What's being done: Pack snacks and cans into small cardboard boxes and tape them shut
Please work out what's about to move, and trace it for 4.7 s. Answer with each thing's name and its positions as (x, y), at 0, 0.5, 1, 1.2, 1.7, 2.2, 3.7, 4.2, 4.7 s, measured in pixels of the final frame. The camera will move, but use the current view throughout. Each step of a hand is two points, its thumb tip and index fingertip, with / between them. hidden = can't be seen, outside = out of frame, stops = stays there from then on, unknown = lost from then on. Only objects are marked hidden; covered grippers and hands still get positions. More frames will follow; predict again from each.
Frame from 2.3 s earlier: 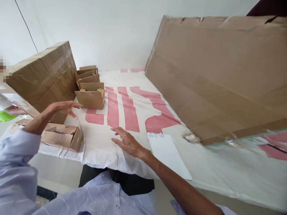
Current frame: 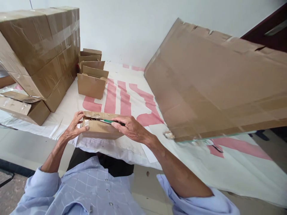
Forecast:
small cardboard box with torn flaps: (102, 125) (102, 122) (103, 120) (103, 119) (103, 121) (101, 122) (101, 121) (101, 120) (100, 124)
green utility knife: (110, 122) (112, 117) (132, 133) (122, 137) (127, 141) (127, 141) (147, 115) (139, 127) (132, 138)
left hand: (89, 127)/(89, 117) (89, 123)/(89, 113) (91, 120)/(88, 112) (92, 120)/(89, 111) (90, 122)/(88, 112) unknown
right hand: (113, 123)/(109, 125) (113, 116)/(119, 118) (134, 133)/(132, 131) (130, 135)/(128, 131) (145, 131)/(150, 128) (122, 125)/(121, 120) (139, 116)/(141, 118) (117, 125)/(117, 117) (108, 139)/(110, 142)

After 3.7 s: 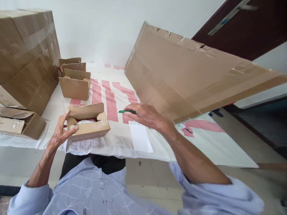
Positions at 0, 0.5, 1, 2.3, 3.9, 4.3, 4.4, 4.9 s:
small cardboard box with torn flaps: (87, 124) (87, 123) (87, 127) (89, 130) (89, 123) stops
green utility knife: (128, 112) (123, 124) (119, 135) stops
white and teal soft packet: hidden hidden (88, 126) (91, 117) (79, 78) (76, 96) (79, 99) (78, 96)
left hand: (78, 127)/(71, 112) (69, 114)/(71, 111) (79, 130)/(74, 110) (80, 132)/(72, 105) (71, 82)/(71, 75) (73, 99)/(70, 92) (75, 102)/(73, 95) (73, 102)/(72, 93)
right hand: (121, 114)/(124, 115) (103, 125)/(102, 118) (96, 140)/(99, 144) (97, 108)/(94, 102) (90, 82)/(87, 71) unknown

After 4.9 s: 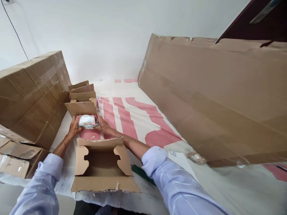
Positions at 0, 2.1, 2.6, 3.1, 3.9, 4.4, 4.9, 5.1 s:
small cardboard box with torn flaps: (103, 165) (99, 180) (108, 175) (117, 170) (96, 177) stops
white and teal soft packet: (88, 122) (74, 118) stops
small white sticker label: hidden hidden outside outside (92, 205) (95, 203) (97, 205) (98, 208)
left hand: (84, 127)/(83, 116) (83, 185)/(74, 150) outside/(76, 168) (99, 204)/(83, 154) (96, 199)/(76, 165) (97, 198)/(78, 165) stops

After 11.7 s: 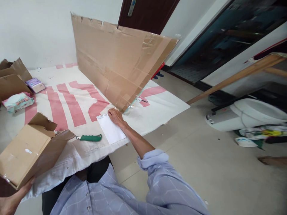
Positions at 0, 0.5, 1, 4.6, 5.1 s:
small cardboard box with torn flaps: hidden (28, 153) (45, 148) hidden (2, 127)
small taped cardboard box: outside outside outside outside (26, 176)
right hand: (110, 113)/(108, 114) (111, 111)/(109, 111) (81, 158)/(73, 134) unknown

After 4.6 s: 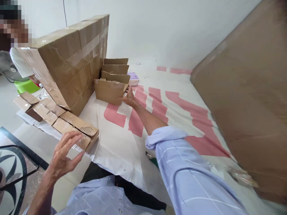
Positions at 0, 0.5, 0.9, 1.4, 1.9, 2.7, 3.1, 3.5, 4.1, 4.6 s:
green utility knife: (152, 159) (152, 159) (152, 159) (163, 165) (179, 152) (198, 155) (170, 160) (175, 157) (171, 170) (167, 180)
small taped cardboard box: (77, 131) (86, 133) (126, 142) (130, 148) (131, 151) (126, 149) (130, 150) (130, 150) (128, 145) (144, 151)
left hand: (82, 151)/(82, 138) (83, 138)/(89, 120) (108, 145)/(103, 118) (109, 154)/(105, 130) (109, 159)/(110, 139) (106, 159)/(106, 138) (108, 158)/(109, 137) (107, 160)/(111, 134) (110, 157)/(109, 126) (120, 168)/(123, 129)

